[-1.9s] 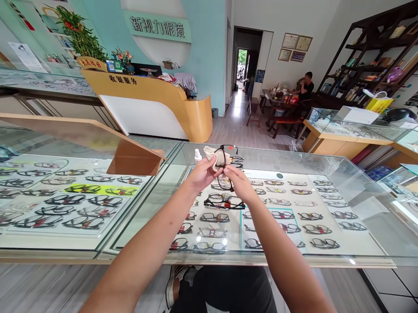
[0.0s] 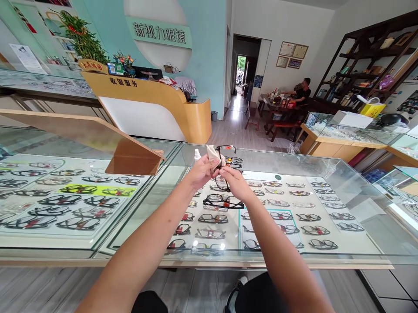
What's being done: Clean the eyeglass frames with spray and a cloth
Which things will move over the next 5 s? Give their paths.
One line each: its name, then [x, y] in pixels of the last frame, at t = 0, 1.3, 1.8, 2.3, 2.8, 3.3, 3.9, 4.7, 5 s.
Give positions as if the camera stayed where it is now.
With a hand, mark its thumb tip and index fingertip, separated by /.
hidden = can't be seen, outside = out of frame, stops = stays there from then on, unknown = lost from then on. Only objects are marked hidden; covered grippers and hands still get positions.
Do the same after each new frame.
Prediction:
black-framed eyeglasses: [221, 168] [221, 167] [224, 166] [226, 167] [240, 156] [237, 159] stops
cream cleaning cloth: [215, 156] [215, 154] [217, 156] [218, 154] [225, 165] [228, 168] [230, 167] [226, 168] [225, 167]
left hand: [221, 159]/[220, 161] [221, 157]/[219, 161] [224, 160]/[222, 159] [216, 148]/[223, 156] [226, 161]/[233, 166] [231, 162]/[237, 161] [234, 172]/[238, 161] [231, 163]/[235, 167] [231, 162]/[235, 161]
right hand: [219, 171]/[214, 179] [220, 172]/[215, 180] [222, 169]/[218, 177] [225, 166]/[219, 174] [244, 156]/[236, 160] [239, 159]/[232, 162] [240, 159]/[235, 160] [236, 159]/[228, 161] [233, 160]/[227, 164]

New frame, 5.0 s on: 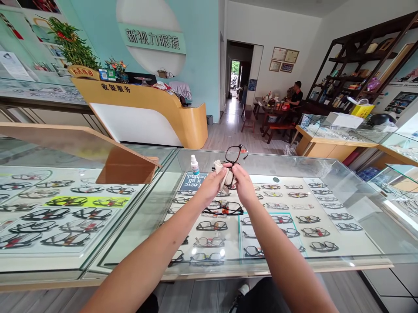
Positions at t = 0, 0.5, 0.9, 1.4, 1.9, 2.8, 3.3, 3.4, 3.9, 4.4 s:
left hand: [229, 168]/[233, 166] [233, 175]/[234, 165] [236, 178]/[234, 165] [235, 174]/[231, 166] [230, 169]/[229, 167] [237, 180]/[235, 167] [229, 168]/[232, 167] [229, 169]/[233, 169] [234, 174]/[231, 167] [228, 169]/[233, 172]

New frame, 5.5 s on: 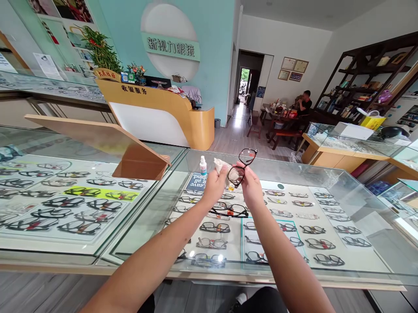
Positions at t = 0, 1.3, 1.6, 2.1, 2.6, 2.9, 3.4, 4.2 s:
black-framed eyeglasses: [242, 167] [248, 165] [248, 166] [242, 169] [242, 148] [248, 157] [247, 160] [231, 127]
cream cleaning cloth: [223, 169] hidden [188, 177] [188, 177] [188, 177] hidden hidden hidden
left hand: [228, 163]/[229, 173] [190, 158]/[189, 157] [230, 167]/[231, 166] unknown
right hand: [246, 166]/[237, 163] [252, 163]/[243, 164] [253, 163]/[243, 164] [248, 167]/[238, 167] [247, 138]/[235, 151] [251, 144]/[241, 166] [251, 145]/[243, 170] [243, 140]/[257, 121]

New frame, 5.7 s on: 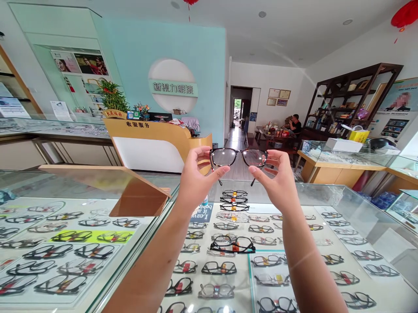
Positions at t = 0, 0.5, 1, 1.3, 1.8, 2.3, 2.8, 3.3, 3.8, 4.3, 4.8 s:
right hand: [250, 167]/[266, 152] [251, 167]/[267, 154] [249, 167]/[260, 155] [250, 167]/[262, 157] [250, 168]/[267, 155] [249, 168]/[265, 155] [248, 166]/[263, 155] [248, 165]/[266, 153] [248, 164]/[263, 148] [257, 160]/[264, 150] [270, 155]/[269, 153]

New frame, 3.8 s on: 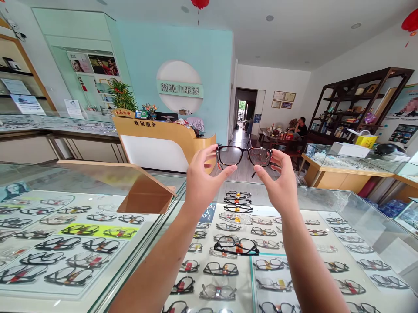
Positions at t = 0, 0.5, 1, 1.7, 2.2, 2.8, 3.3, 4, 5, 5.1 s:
black-framed eyeglasses: [244, 156] [244, 156] [247, 158] [250, 161] [249, 161] [249, 178] [247, 183] [244, 167] [242, 223] [240, 226]
left hand: [235, 165]/[219, 146] [236, 166]/[218, 146] [238, 169]/[220, 144] [240, 171]/[224, 146] [240, 173]/[222, 145] [240, 186]/[234, 153] [239, 189]/[238, 154] [246, 173]/[244, 178] [240, 220]/[242, 224] [238, 223]/[241, 227]
right hand: [256, 166]/[270, 150] [265, 162]/[271, 152] [278, 157]/[276, 155] [281, 159]/[277, 156] [278, 159]/[277, 158] [256, 172]/[253, 172] [253, 181]/[256, 183] [246, 172]/[248, 172] [276, 188]/[283, 201] [275, 188]/[282, 201]

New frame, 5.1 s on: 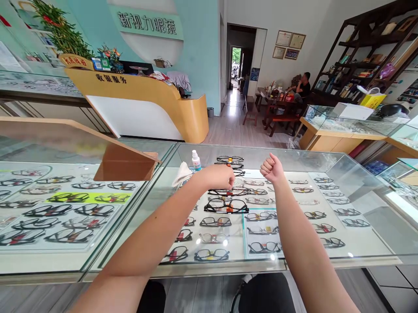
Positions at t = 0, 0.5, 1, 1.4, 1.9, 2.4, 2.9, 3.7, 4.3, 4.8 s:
clear-framed eyeglasses: [220, 186] [220, 186] [220, 186] [220, 186] [238, 178] [224, 165] [190, 172] [203, 189] [199, 168] [192, 169]
left hand: [227, 188]/[229, 191] [224, 191]/[226, 193] [223, 180]/[225, 179] [226, 181]/[227, 182] [227, 177]/[229, 180] [223, 159]/[221, 162] [203, 165]/[206, 167] [221, 176]/[219, 178] [211, 167]/[210, 168] [211, 165]/[210, 164]
right hand: [268, 152]/[274, 165] [266, 153]/[273, 165] [267, 153]/[273, 165] [273, 151]/[274, 165] [273, 151]/[272, 166] [272, 151]/[271, 166] [271, 144]/[270, 163] [223, 178]/[232, 173] [236, 168]/[245, 168] [214, 187]/[214, 184]

